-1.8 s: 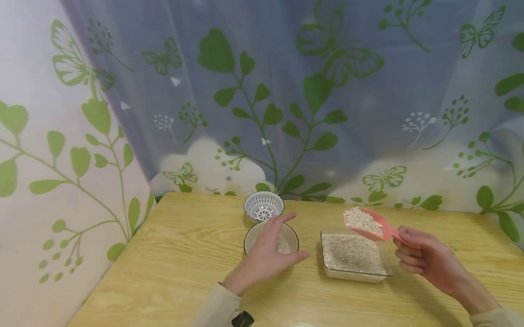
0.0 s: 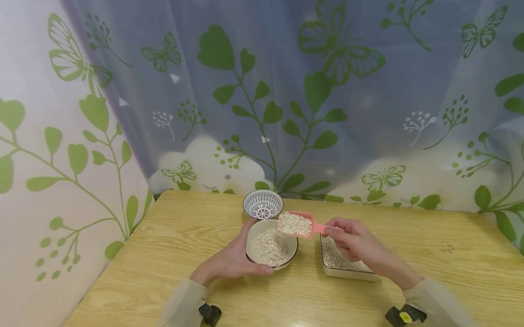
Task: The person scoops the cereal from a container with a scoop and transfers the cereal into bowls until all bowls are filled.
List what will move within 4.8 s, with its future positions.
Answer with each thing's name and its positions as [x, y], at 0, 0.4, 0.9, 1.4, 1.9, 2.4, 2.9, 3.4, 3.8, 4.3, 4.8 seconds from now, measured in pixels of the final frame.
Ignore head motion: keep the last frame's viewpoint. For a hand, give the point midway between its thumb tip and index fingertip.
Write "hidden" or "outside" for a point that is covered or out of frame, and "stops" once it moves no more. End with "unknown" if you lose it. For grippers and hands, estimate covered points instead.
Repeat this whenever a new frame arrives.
pink plastic scoop: [304, 225] [290, 235] [286, 229] [284, 228] [284, 229] [295, 231] [313, 234] [337, 235] [355, 237] [372, 239] [378, 241]
left hand: [264, 236] [264, 236] [264, 237] [264, 236] [264, 236] [264, 236] [269, 233] [282, 236] [299, 238] [325, 237] [343, 243]
right hand: [320, 230] [304, 239] [301, 239] [303, 239] [303, 240] [310, 236] [332, 236] [358, 237] [375, 237] [389, 238] [391, 239]

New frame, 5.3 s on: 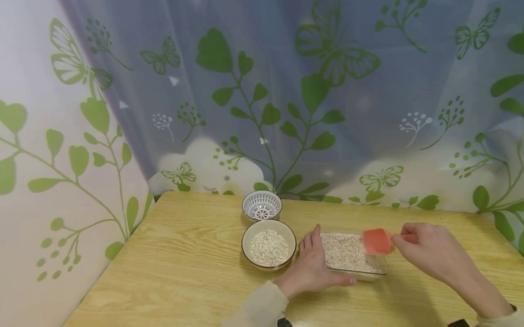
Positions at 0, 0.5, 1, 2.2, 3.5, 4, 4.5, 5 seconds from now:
pink plastic scoop: [381, 242] [376, 240] [370, 245] [363, 250] [371, 234] [374, 230] [372, 226] [366, 219]
right hand: [392, 240] [384, 235] [382, 237] [382, 246] [391, 241] [394, 239] [393, 235] [394, 232]

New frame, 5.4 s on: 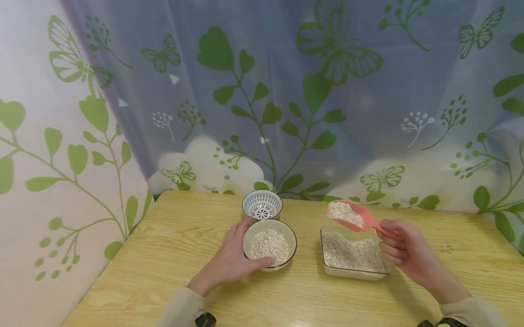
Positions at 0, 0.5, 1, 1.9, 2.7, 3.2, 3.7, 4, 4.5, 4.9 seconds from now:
pink plastic scoop: [355, 217] [338, 216] [312, 221] [279, 243] [287, 231] [287, 234] [302, 233] [326, 232] [361, 233] [374, 238]
left hand: [265, 233] [265, 235] [265, 235] [267, 236] [267, 236] [266, 234] [266, 236] [265, 235] [288, 228] [315, 228]
right hand: [383, 227] [364, 225] [333, 225] [293, 247] [305, 241] [303, 238] [323, 233] [348, 235] [381, 234] [393, 238]

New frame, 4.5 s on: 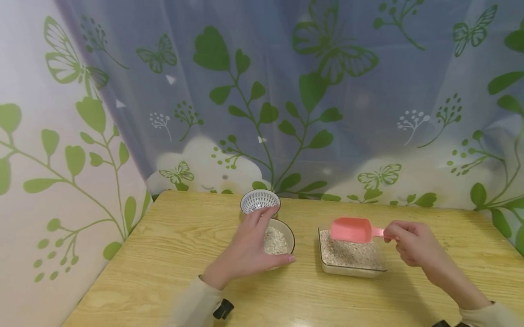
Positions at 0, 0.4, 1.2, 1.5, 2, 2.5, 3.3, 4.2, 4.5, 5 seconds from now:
pink plastic scoop: [358, 231] [371, 236] [374, 243] [378, 247] [372, 250] [366, 250] [362, 249] [361, 248] [367, 240] [376, 222]
left hand: [285, 227] [313, 226] [336, 239] stops
right hand: [378, 232] [390, 236] [393, 237] [392, 236] [381, 240] [370, 241] [368, 244] [372, 242] [380, 238] [387, 230]

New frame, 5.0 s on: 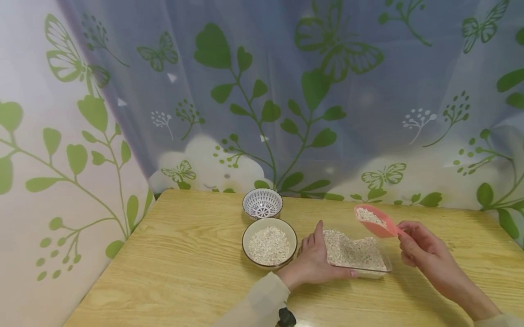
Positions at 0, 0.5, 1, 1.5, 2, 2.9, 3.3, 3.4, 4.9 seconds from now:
pink plastic scoop: [380, 223] [376, 222] [364, 223] [351, 223] [336, 224] [292, 230] [287, 228] [287, 227] [349, 225]
left hand: [334, 239] [336, 228] [307, 225] [274, 224] [267, 233] [267, 236] [267, 236] [267, 236] [286, 242]
right hand: [391, 231] [388, 229] [379, 228] [367, 226] [351, 225] [306, 227] [301, 230] [301, 230] [363, 226]

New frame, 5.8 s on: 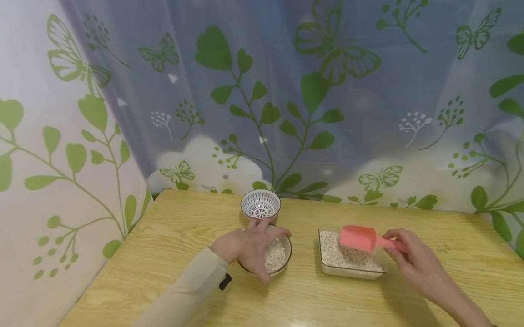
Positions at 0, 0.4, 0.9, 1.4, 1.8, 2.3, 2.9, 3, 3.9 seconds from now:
pink plastic scoop: [364, 239] [365, 247] [366, 250] [366, 250] [369, 253] stops
beige bowl with dark rim: [264, 250] [257, 249] [225, 240] [207, 232] [201, 229] stops
left hand: [280, 252] [275, 248] [244, 238] [227, 227] [221, 223] [235, 208] [267, 194] [269, 194] [272, 200]
right hand: [377, 238] [375, 244] [376, 245] [376, 246] [379, 250] stops

